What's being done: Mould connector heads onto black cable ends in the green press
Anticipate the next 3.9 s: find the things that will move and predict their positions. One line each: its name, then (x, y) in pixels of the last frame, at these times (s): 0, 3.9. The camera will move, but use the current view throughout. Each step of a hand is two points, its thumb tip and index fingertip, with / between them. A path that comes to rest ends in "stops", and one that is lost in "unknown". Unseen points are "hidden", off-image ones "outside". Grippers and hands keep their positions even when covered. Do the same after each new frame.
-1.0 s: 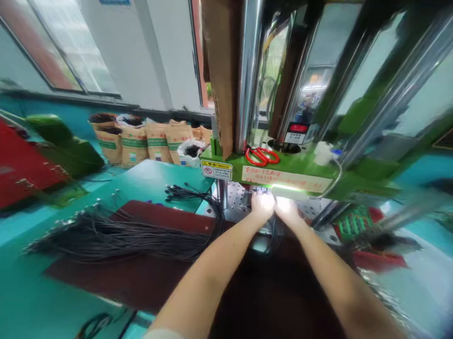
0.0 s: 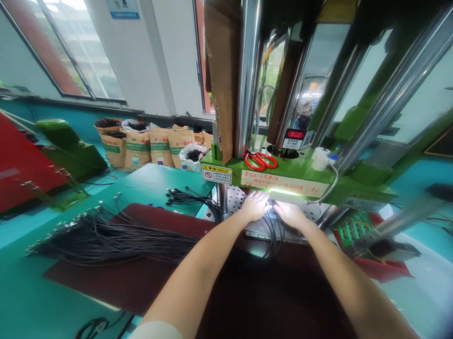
left hand: (272, 206)/(270, 199) (180, 314)/(174, 306)
right hand: (276, 206)/(274, 204) outside

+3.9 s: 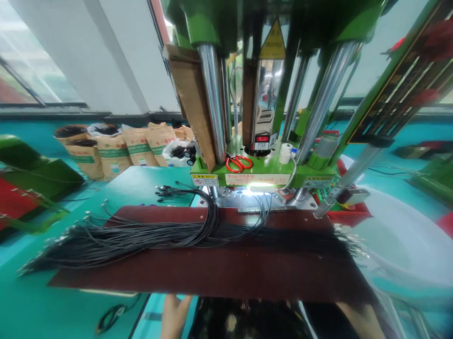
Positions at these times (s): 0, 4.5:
left hand: (191, 285)/(185, 282) (293, 151)/(297, 148)
right hand: (332, 287)/(331, 269) (380, 241)/(368, 229)

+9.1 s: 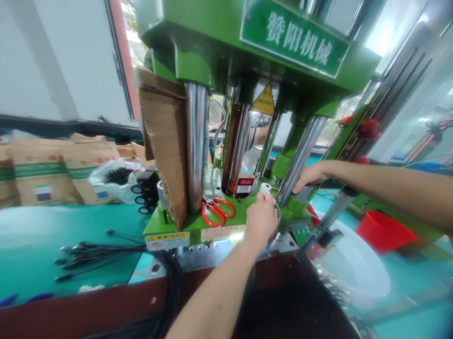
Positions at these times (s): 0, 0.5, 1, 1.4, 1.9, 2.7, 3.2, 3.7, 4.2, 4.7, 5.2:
white tape roll with blue core: hidden hidden (353, 157) (401, 198) (377, 242) (232, 298) (226, 285) (221, 300) (224, 305) (217, 300) (217, 301)

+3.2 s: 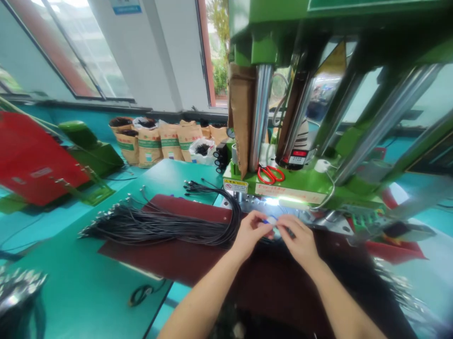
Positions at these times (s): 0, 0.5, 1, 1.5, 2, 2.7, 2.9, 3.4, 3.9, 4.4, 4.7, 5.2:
white tape roll with blue core: (270, 222) (265, 229) (267, 233) (263, 227) (262, 229) (260, 224) (259, 227) (261, 227) (261, 228) (257, 220) stops
left hand: (271, 225)/(267, 220) (266, 228)/(262, 226) (268, 234)/(262, 233) (261, 225)/(256, 226) (262, 229)/(257, 229) (259, 223)/(255, 224) (260, 226)/(256, 226) (260, 226)/(256, 226) (261, 227)/(256, 228) (254, 226)/(254, 223) (254, 227)/(259, 225) (254, 228)/(257, 226)
right hand: (280, 225)/(276, 224) (277, 229)/(270, 227) (275, 233)/(276, 239) (277, 229)/(271, 230) (270, 227)/(271, 233) (273, 225)/(265, 223) (269, 225)/(266, 227) (267, 223)/(271, 228) (267, 224)/(269, 230) (267, 219)/(267, 220) stops

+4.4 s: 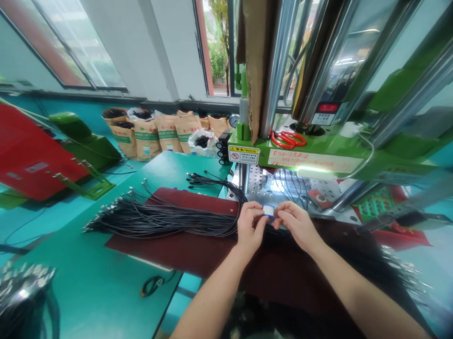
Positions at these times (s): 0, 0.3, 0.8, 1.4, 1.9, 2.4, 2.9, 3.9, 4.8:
white tape roll with blue core: (268, 212) (270, 214) (269, 213) (264, 208) (263, 211) (266, 213) (274, 222) (287, 227) (287, 229)
left hand: (265, 218)/(265, 214) (265, 218)/(270, 216) (265, 219)/(269, 217) (260, 214)/(259, 212) (262, 211)/(256, 212) (261, 212)/(255, 210) (272, 222)/(267, 221) (281, 230)/(283, 224) (283, 230)/(285, 230)
right hand: (278, 210)/(278, 212) (275, 210)/(274, 215) (275, 212)/(277, 215) (275, 208)/(271, 211) (269, 211)/(270, 218) (278, 219)/(270, 218) (306, 240)/(305, 206) (293, 237)/(295, 228) (295, 234)/(292, 227)

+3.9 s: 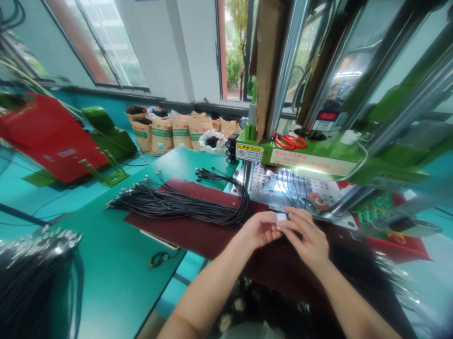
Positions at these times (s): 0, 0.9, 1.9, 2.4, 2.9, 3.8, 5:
white tape roll with blue core: (281, 218) (282, 220) (281, 229) (288, 247) (289, 245) (287, 232) (283, 249)
left hand: (276, 221)/(279, 216) (278, 223)/(280, 222) (282, 216)/(283, 222) (288, 249)/(288, 240) (288, 252)/(291, 236) (287, 234)/(289, 225) (294, 257)/(287, 236)
right hand: (286, 226)/(287, 215) (288, 224)/(285, 216) (289, 240)/(288, 228) (296, 239)/(297, 215) (297, 237)/(299, 217) (290, 251)/(295, 232) (287, 247)/(286, 222)

